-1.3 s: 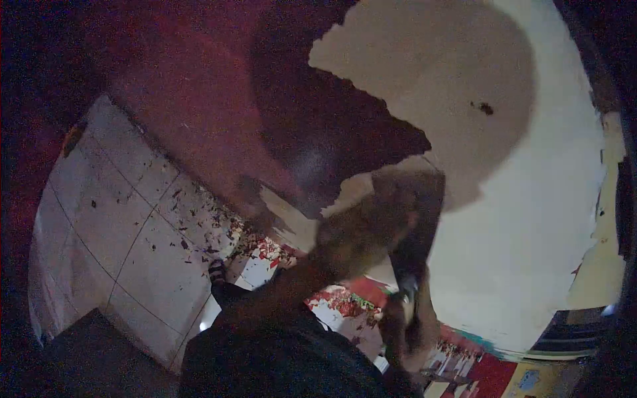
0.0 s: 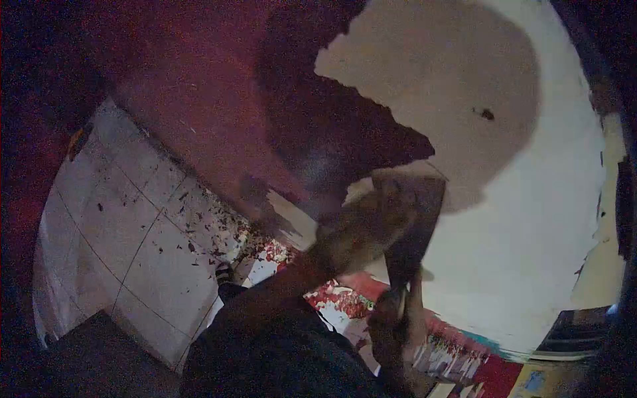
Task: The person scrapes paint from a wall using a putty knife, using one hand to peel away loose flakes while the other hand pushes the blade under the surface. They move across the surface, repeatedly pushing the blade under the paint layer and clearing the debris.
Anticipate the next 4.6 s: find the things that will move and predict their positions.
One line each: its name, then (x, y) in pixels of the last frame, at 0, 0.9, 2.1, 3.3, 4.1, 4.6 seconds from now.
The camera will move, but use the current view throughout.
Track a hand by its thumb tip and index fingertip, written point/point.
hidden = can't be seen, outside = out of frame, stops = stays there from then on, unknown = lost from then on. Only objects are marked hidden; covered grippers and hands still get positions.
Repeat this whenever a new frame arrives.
metal putty knife: (410, 242) (392, 235) (416, 231) (399, 200) (392, 214) (389, 213)
left hand: (357, 210)/(387, 194) (369, 228)/(385, 203) (383, 240)/(415, 215) (376, 210)/(400, 194) (372, 217)/(396, 203) (364, 214)/(392, 194)
right hand: (396, 294)/(383, 301) (377, 285)/(387, 264) (418, 274)/(380, 300) (369, 283)/(395, 253) (363, 274)/(392, 243) (384, 268)/(357, 252)

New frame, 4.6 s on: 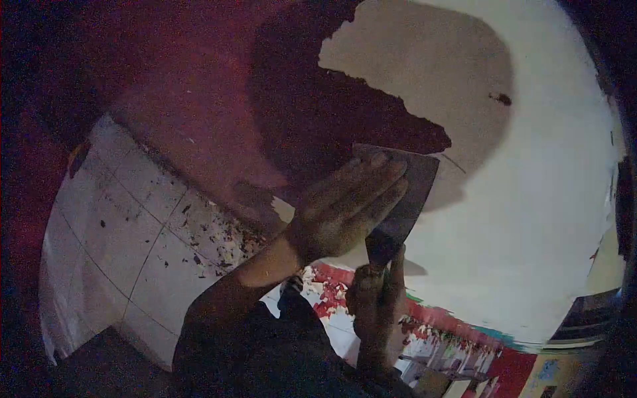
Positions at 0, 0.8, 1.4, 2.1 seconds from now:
metal putty knife: (397, 219) (428, 243) (420, 230) (436, 250)
left hand: (374, 221)/(399, 201) (399, 228)/(419, 195) (392, 217)/(414, 187) (404, 212)/(417, 194)
right hand: (394, 272)/(366, 258) (412, 308)/(439, 267) (401, 296)/(428, 262) (415, 307)/(445, 269)

